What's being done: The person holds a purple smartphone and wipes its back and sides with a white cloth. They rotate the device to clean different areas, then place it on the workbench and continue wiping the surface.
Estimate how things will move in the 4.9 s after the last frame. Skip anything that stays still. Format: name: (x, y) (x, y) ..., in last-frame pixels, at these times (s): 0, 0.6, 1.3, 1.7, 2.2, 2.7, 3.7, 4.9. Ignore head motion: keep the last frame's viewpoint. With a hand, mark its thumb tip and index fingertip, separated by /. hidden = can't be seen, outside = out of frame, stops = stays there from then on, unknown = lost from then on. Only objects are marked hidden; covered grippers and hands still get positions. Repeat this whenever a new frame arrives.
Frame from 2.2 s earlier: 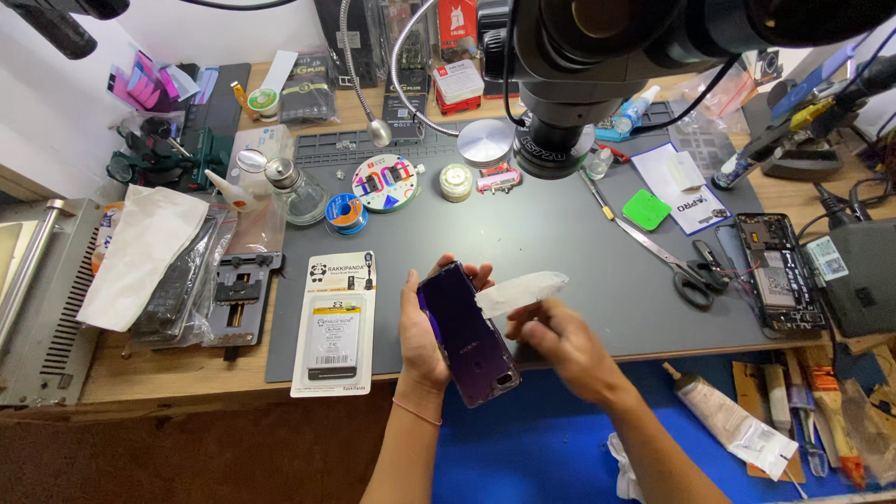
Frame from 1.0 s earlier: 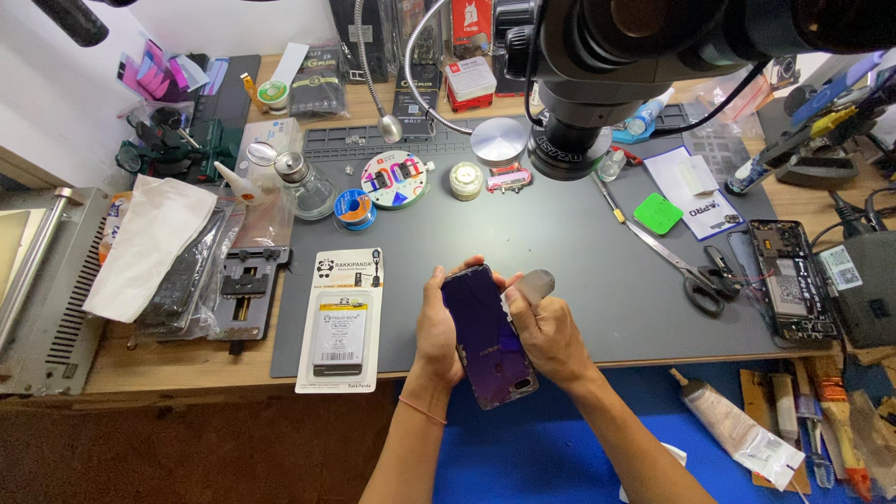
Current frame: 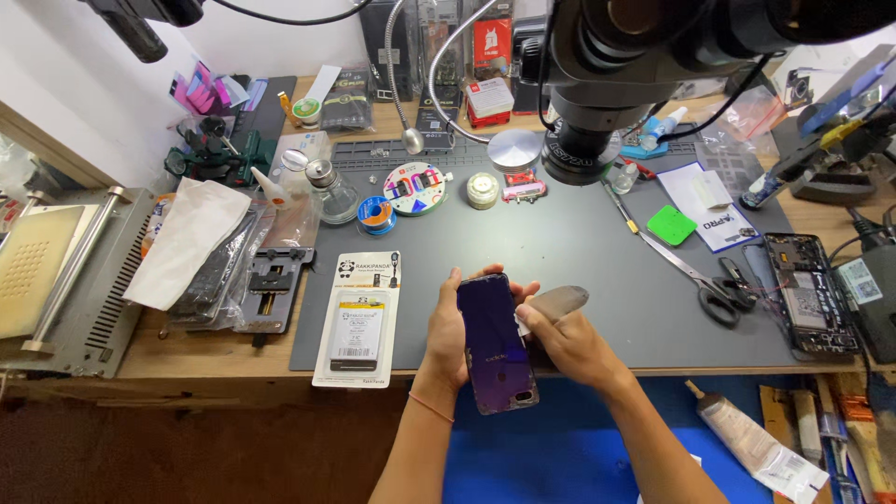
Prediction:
purple smartphone: (497, 343) (507, 340) (509, 337) (498, 342) (506, 343) (513, 345) stops
purple phone back cover with black inner side: (497, 343) (507, 340) (509, 337) (498, 342) (506, 343) (513, 345) stops
left hand: (458, 265)/(503, 265) (470, 265)/(516, 263) (471, 265)/(515, 262) (461, 266)/(504, 266) (470, 266)/(518, 265) (479, 266)/(526, 266) stops
right hand: (522, 309)/(527, 339) (526, 283)/(532, 320) (534, 296)/(532, 333) (520, 305)/(516, 325) (527, 302)/(531, 335) (541, 293)/(533, 318) stops

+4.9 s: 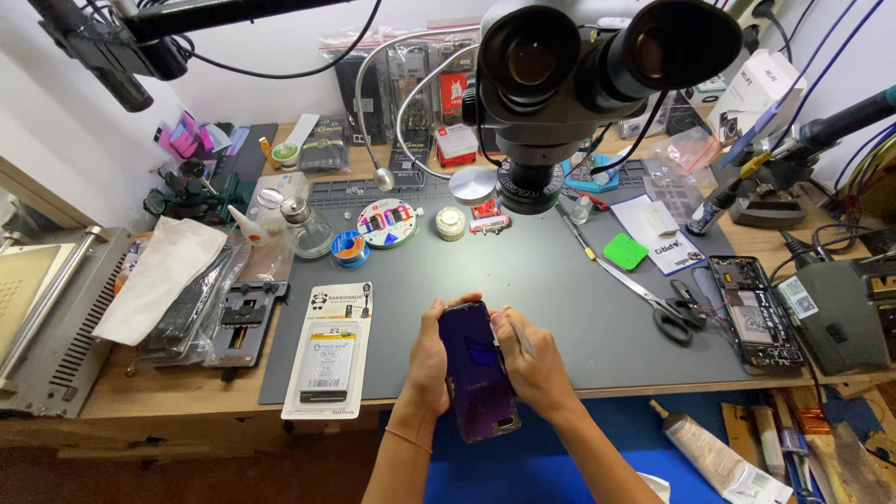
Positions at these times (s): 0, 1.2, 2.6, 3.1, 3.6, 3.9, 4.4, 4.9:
thin white plastic pry card: (518, 333) (517, 330) (516, 321) (522, 304) (531, 304) (529, 305) (520, 318) (529, 308)

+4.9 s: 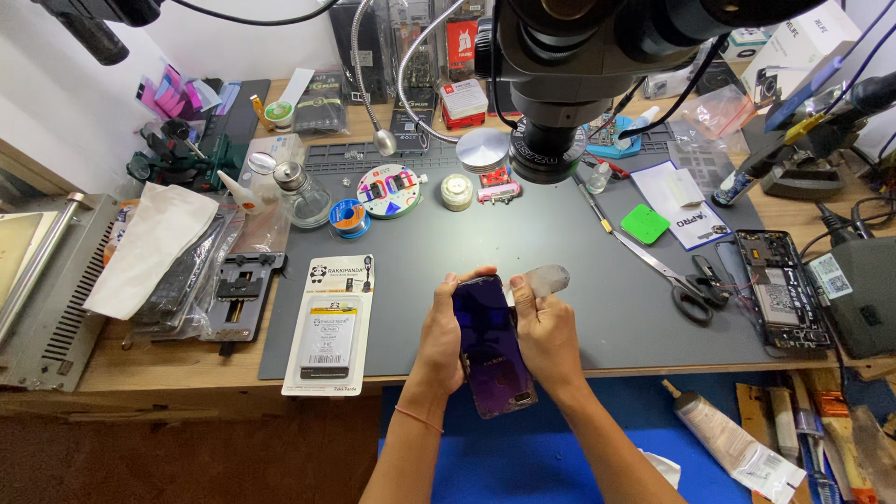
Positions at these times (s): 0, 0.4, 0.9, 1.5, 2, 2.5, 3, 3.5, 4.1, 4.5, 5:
purple smartphone: (493, 346) (485, 350) (493, 349) (475, 338) (465, 328) (459, 323) (476, 336) (472, 329) (476, 344) stops
purple phone back cover with black inner side: (493, 346) (485, 350) (493, 349) (475, 338) (465, 328) (460, 320) (478, 327) (474, 321) (476, 344) stops
thin white plastic pry card: (540, 283) (521, 289) (536, 274) (556, 272) (604, 260) (604, 260) (604, 260) (604, 260) (604, 260) (603, 270) (534, 340)
left hand: (457, 275)/(495, 269) (451, 275)/(492, 270) (458, 274)/(499, 269) (427, 272)/(468, 265) (404, 277)/(445, 262) (387, 287)/(435, 262) (421, 279)/(443, 262) (423, 286)/(445, 253) (427, 279)/(473, 266) stops
right hand: (519, 281)/(518, 325) (493, 277)/(503, 325) (516, 275)/(509, 305) (544, 295)/(579, 267) (467, 362)/(489, 307) (457, 371)/(483, 302) (495, 320)/(491, 308) (477, 360)/(486, 328) (598, 273)/(606, 246) (613, 271)/(605, 255) (540, 329)/(538, 338)

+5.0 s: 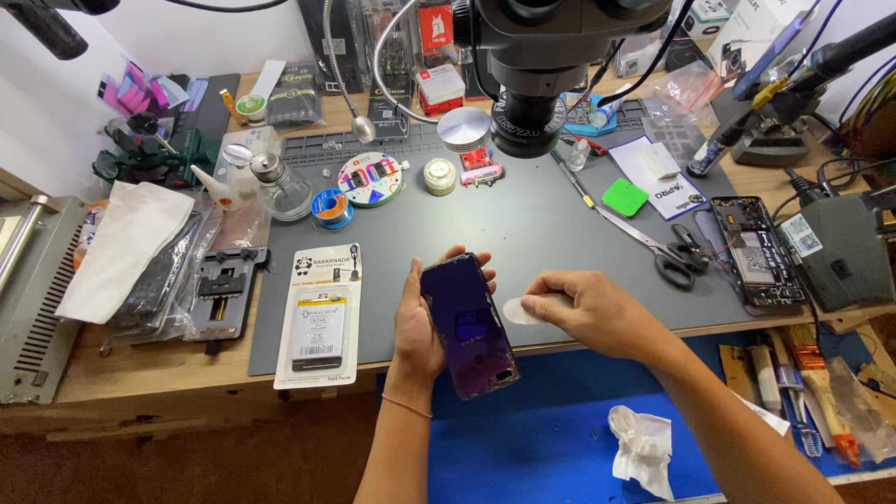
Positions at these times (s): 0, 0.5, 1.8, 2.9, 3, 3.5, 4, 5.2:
purple smartphone: (469, 325) (470, 327) (481, 333) (497, 337) (499, 337) (491, 338) (491, 334) (490, 344)
purple phone back cover with black inner side: (469, 325) (470, 327) (481, 333) (497, 337) (499, 337) (491, 338) (491, 334) (490, 344)
thin white plastic pry card: (526, 309) (511, 311) (507, 286) (519, 286) (520, 287) (548, 287) (540, 281) (548, 309)
small clear dropper bottle: (578, 154) (578, 154) (578, 154) (578, 154) (578, 154) (578, 154) (578, 154) (549, 264)
left hand: (415, 262)/(463, 249) (417, 262)/(462, 250) (469, 266)/(478, 262) (488, 271)/(497, 263) (489, 269)/(497, 261) (481, 270)/(488, 261) (480, 267)/(487, 259) (489, 277)/(498, 271)
right hand: (531, 303)/(529, 313) (512, 306)/(512, 319) (505, 281)/(506, 300) (512, 274)/(524, 305) (512, 274)/(525, 305) (546, 223)/(547, 230) (590, 159)/(602, 156) (546, 271)/(524, 263)

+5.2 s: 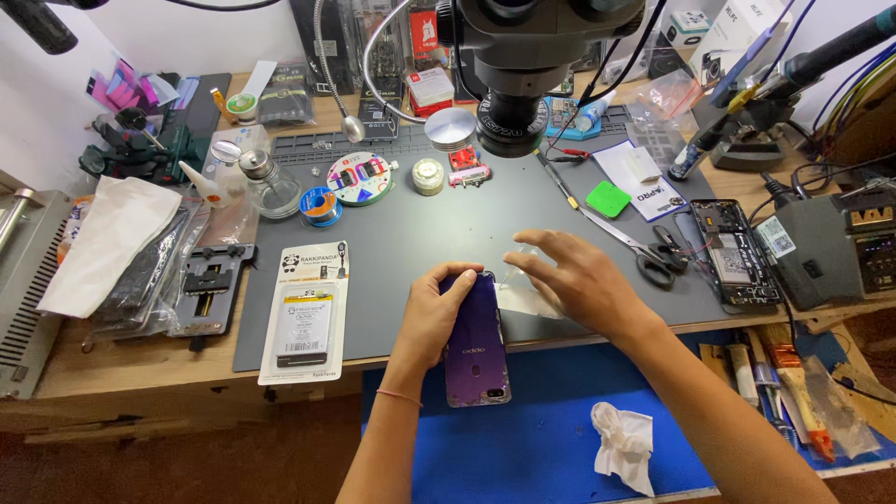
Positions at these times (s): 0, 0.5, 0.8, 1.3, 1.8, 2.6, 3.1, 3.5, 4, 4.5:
thin white plastic pry card: (529, 301) (529, 301) (534, 300) (533, 296) (511, 302) (501, 284) (517, 278) (514, 279) (502, 280) (519, 276)
small clear dropper bottle: (532, 260) (527, 259) (545, 228) stops
left hand: (474, 273)/(483, 267) (474, 274)/(483, 268) (475, 274)/(484, 267) (476, 271)/(485, 265) (477, 272)/(489, 266) (472, 267)/(481, 260) (459, 262)/(462, 258) (473, 266)/(476, 261) stops
right hand: (531, 268)/(509, 259) (529, 269)/(505, 260) (538, 243)/(540, 215) (547, 239)/(539, 246) (504, 286)/(506, 298) (501, 271)/(495, 285) (496, 283)/(486, 299) (496, 270)/(494, 300) (500, 262)/(508, 293) (490, 267)/(496, 303)

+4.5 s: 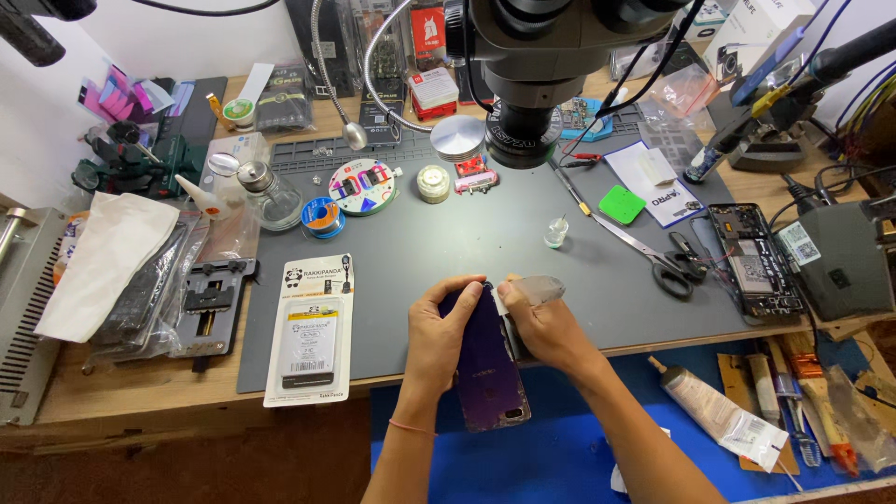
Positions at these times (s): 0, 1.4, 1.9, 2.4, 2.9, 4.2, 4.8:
purple smartphone: (487, 357) (489, 364) (487, 369) (487, 349) (447, 317) (457, 320) (459, 291)
purple phone back cover with black inner side: (487, 357) (488, 364) (486, 369) (487, 348) (448, 315) (588, 313) (609, 318)
thin white plastic pry card: (531, 291) (524, 292) (522, 290) (556, 276) (566, 282) stops
left hand: (483, 283)/(485, 276) (487, 287)/(498, 284) (489, 295)/(496, 293) (448, 280)/(444, 257) (388, 279)/(414, 257) (419, 278)/(413, 255) (458, 242)/(448, 231)
right hand: (501, 282)/(507, 318) (509, 277)/(521, 314) (504, 275)/(516, 310) (529, 305)/(567, 245) (458, 358)/(477, 288) (611, 315)/(605, 319) (628, 335)/(623, 336)

